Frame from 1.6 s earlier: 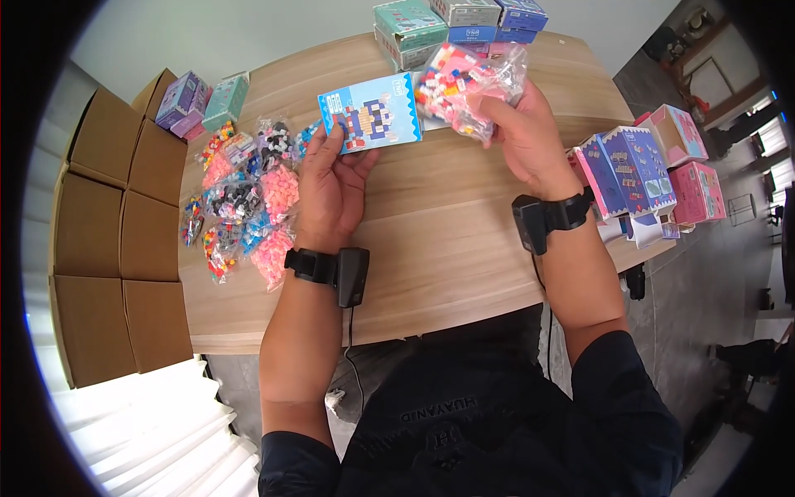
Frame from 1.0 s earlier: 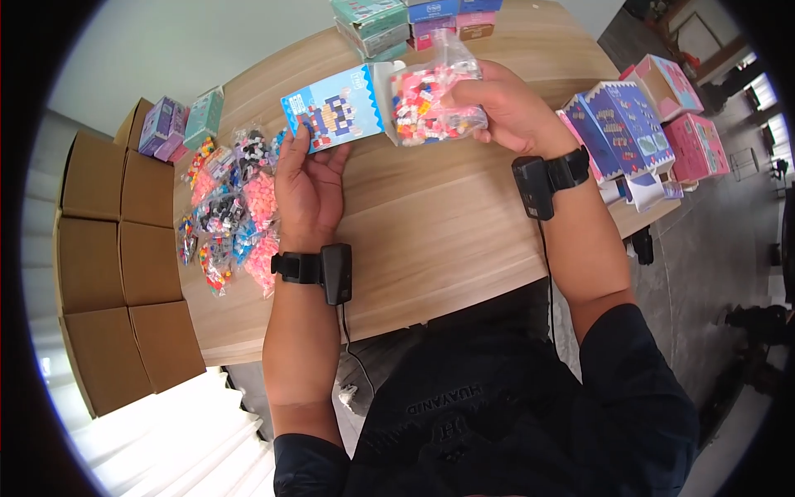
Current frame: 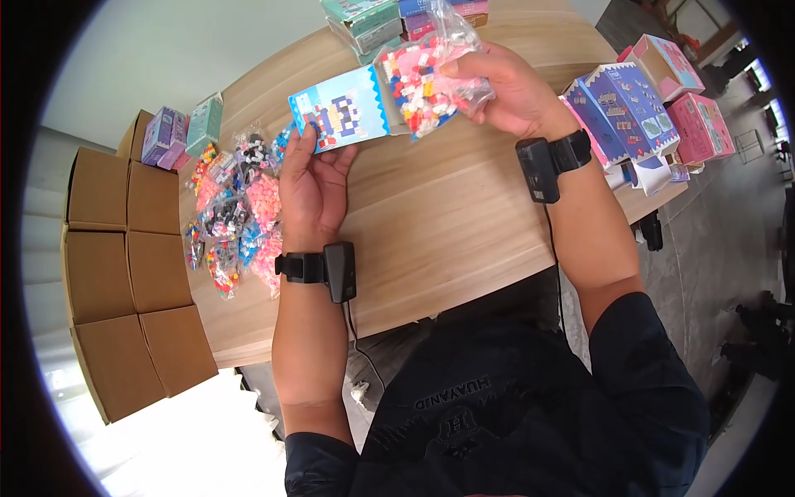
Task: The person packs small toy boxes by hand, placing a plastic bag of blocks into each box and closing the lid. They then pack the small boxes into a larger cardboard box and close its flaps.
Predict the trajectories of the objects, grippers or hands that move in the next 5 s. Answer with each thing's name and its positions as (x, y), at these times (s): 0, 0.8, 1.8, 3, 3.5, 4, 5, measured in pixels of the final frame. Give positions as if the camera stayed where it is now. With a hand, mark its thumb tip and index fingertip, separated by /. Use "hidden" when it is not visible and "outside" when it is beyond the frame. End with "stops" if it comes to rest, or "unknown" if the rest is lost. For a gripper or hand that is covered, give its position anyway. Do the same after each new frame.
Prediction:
light blue toy box: (339, 109) (331, 110) (365, 109) (334, 123) (304, 109) (340, 120) (354, 132)
bag of pink, red and white blocks: (429, 81) (429, 58) (434, 37) (421, 131) (412, 106) (432, 54) (438, 71)
left hand: (303, 128)/(315, 113) (309, 126)/(318, 118) (353, 134)/(342, 110) (309, 135)/(316, 110) (295, 131)/(303, 111) (322, 134)/(317, 107) (338, 135)/(327, 106)
right hand: (451, 67)/(432, 63) (446, 64)/(434, 37) (442, 42)/(442, 13) (456, 132)/(420, 112) (433, 94)/(405, 67) (440, 49)/(441, 10) (447, 63)/(428, 21)

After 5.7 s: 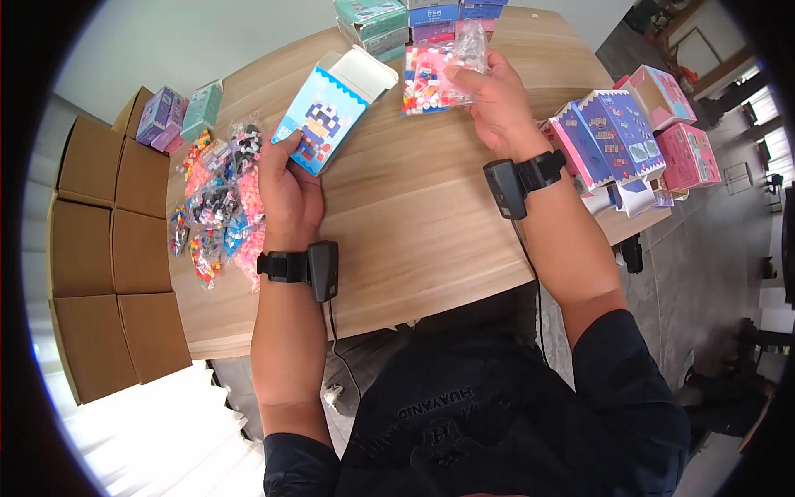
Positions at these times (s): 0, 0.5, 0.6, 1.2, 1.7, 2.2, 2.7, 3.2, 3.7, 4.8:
light blue toy box: (320, 121) (343, 131) (321, 131) stops
bag of pink, red and white blocks: (440, 75) (431, 92) (415, 114) (370, 126) (361, 122) (359, 114) (376, 127) (383, 128) (385, 119) (364, 128)
left hand: (293, 133)/(298, 110) (312, 137)/(297, 114) (305, 135)/(284, 109) (328, 132)/(340, 122) (335, 135)/(351, 132) (340, 133)/(346, 120) (384, 155)/(360, 113) (371, 146)/(358, 131) (365, 142)/(359, 124) (357, 140)/(352, 128)
right hand: (450, 68)/(454, 53) (452, 59)/(435, 50) (431, 77)/(408, 71) (390, 113)/(380, 83) (387, 119)/(375, 80) (377, 125)/(388, 72) (392, 129)/(376, 88) (385, 138)/(378, 113) (381, 120)/(379, 82) (377, 139)/(362, 100)

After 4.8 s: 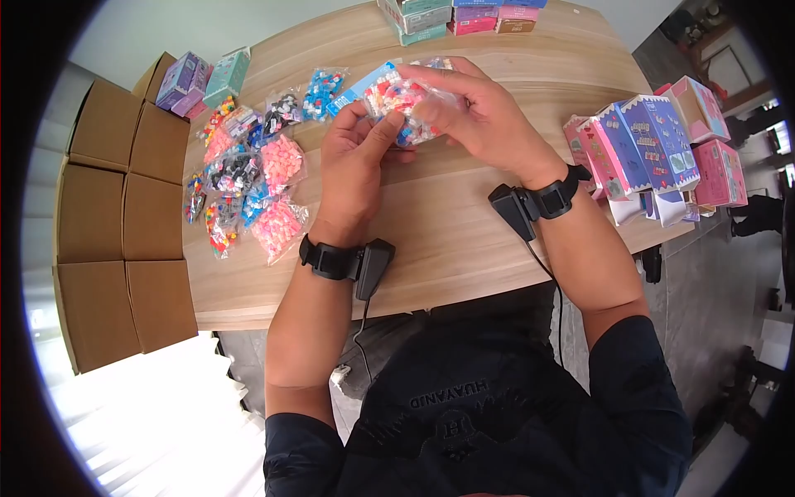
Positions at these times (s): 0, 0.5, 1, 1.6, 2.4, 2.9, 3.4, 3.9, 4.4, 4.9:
light blue toy box: (363, 92) (384, 107) (402, 106) (387, 107) (359, 92) (376, 94) (383, 98) (381, 98) (385, 96) (389, 97)
bag of pink, red and white blocks: (404, 102) (481, 58) (453, 86) (471, 56) (455, 86) (453, 72) (456, 79) (456, 85) (453, 85) (449, 82)
left hand: (395, 114)/(390, 102) (365, 103)/(347, 88) (375, 112)/(348, 94) (354, 110)/(362, 96) (327, 105)/(326, 86) (343, 108)/(339, 82) (346, 107)/(341, 79) (343, 107)/(338, 80) (344, 103)/(340, 77) (356, 103)/(345, 79)
right hand: (418, 115)/(405, 73) (484, 47)/(487, 34) (457, 71)/(454, 59) (485, 48)/(478, 27) (465, 72)/(456, 51) (456, 66)/(455, 41) (440, 82)/(448, 41) (446, 86)/(444, 51) (452, 72)/(442, 39) (441, 88)/(449, 68)

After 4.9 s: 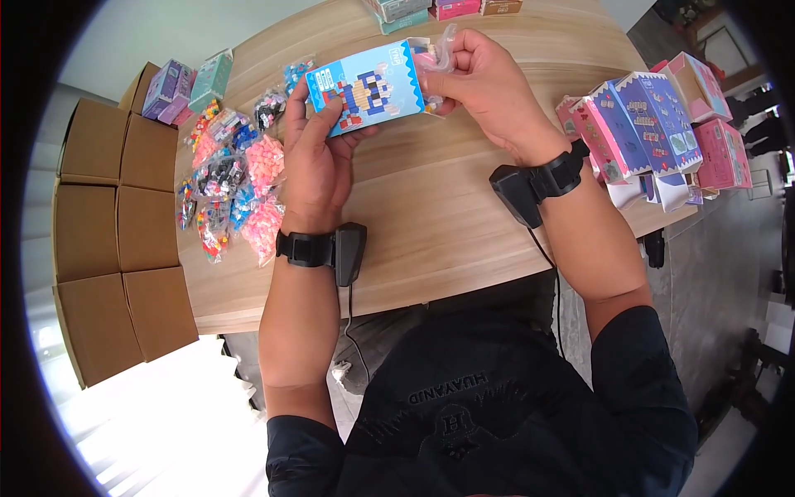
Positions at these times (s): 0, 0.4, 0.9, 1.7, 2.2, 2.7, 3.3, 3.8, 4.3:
light blue toy box: (365, 88) (377, 91) (379, 94) (351, 80) (363, 88) (359, 81) (366, 76) (371, 83) (372, 71)
left hand: (333, 97)/(322, 73) (340, 99)/(332, 72) (340, 102)/(333, 74) (309, 102)/(322, 84) (325, 99)/(330, 77) (326, 96)/(321, 73) (333, 98)/(314, 70) (334, 100)/(318, 67) (292, 96)/(316, 71)
right hand: (421, 75)/(430, 53) (423, 70)/(426, 68) (429, 68)/(427, 75) (437, 67)/(417, 29) (424, 87)/(415, 16) (425, 61)/(406, 24) (427, 52)/(421, 48) (417, 60)/(419, 52) (412, 66)/(417, 75)

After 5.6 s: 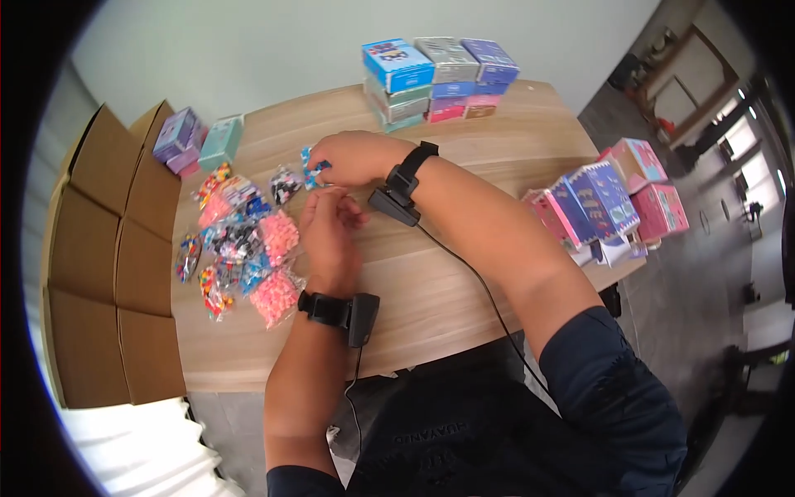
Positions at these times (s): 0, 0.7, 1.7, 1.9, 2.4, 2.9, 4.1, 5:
bag of blue and white blocks: (316, 166) (385, 187) (385, 187) (385, 187) (385, 187) (383, 198) (464, 147) (465, 162)
purple toy box: (611, 198) (614, 195) (445, 182) (386, 188) (334, 170) (338, 163) (350, 169) (359, 176)
left hand: (333, 188)/(343, 189) (349, 189)/(355, 189) (357, 181)/(373, 178) (357, 180)/(362, 175) (293, 186)/(312, 175) (299, 183)/(318, 168) (325, 179)/(330, 169) (333, 180)/(338, 168)
right hand: (327, 181)/(318, 168) (622, 216)/(640, 180) (466, 214)/(448, 150) (395, 203)/(379, 152) (378, 132)/(360, 141) (383, 207)/(369, 194) (451, 152)/(453, 139) (462, 147)/(454, 145)

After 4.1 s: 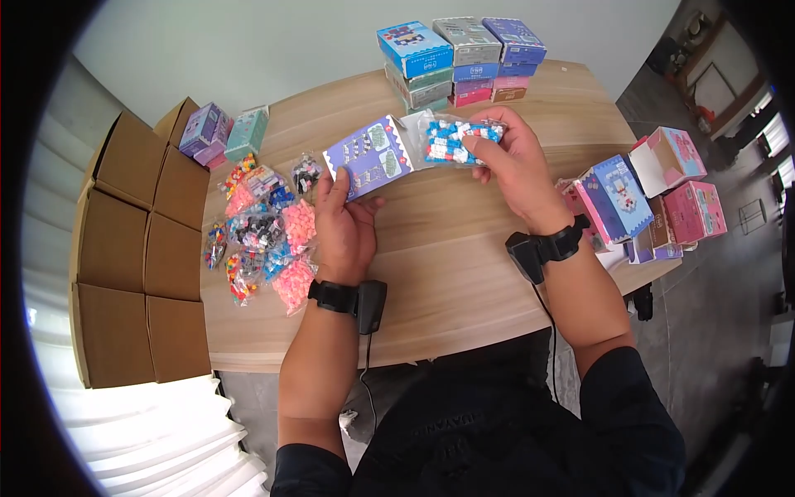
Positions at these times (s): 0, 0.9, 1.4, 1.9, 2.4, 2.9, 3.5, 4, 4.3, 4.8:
bag of blue and white blocks: (460, 140) (463, 157) (449, 164) hidden hidden hidden hidden hidden hidden hidden
purple toy box: (369, 158) (379, 166) (385, 166) (397, 165) (391, 164) (395, 161) (392, 156) (401, 163) (401, 170) (379, 122)
left hand: (340, 170)/(345, 160) (347, 171)/(353, 158) (352, 170)/(357, 155) (366, 176)/(377, 162) (360, 177)/(373, 164) (367, 175)/(373, 160) (369, 173)/(373, 160) (364, 171)/(377, 165) (361, 167)/(370, 152) (352, 172)/(344, 167)
right hand: (466, 140)/(470, 126) (478, 135)/(471, 132) (457, 152)/(451, 138) (452, 159)/(443, 141) (442, 165)/(432, 125) (444, 155)/(437, 121) (448, 149)/(432, 130) (443, 154)/(448, 157) (436, 167)/(447, 169) (392, 117)/(395, 127)

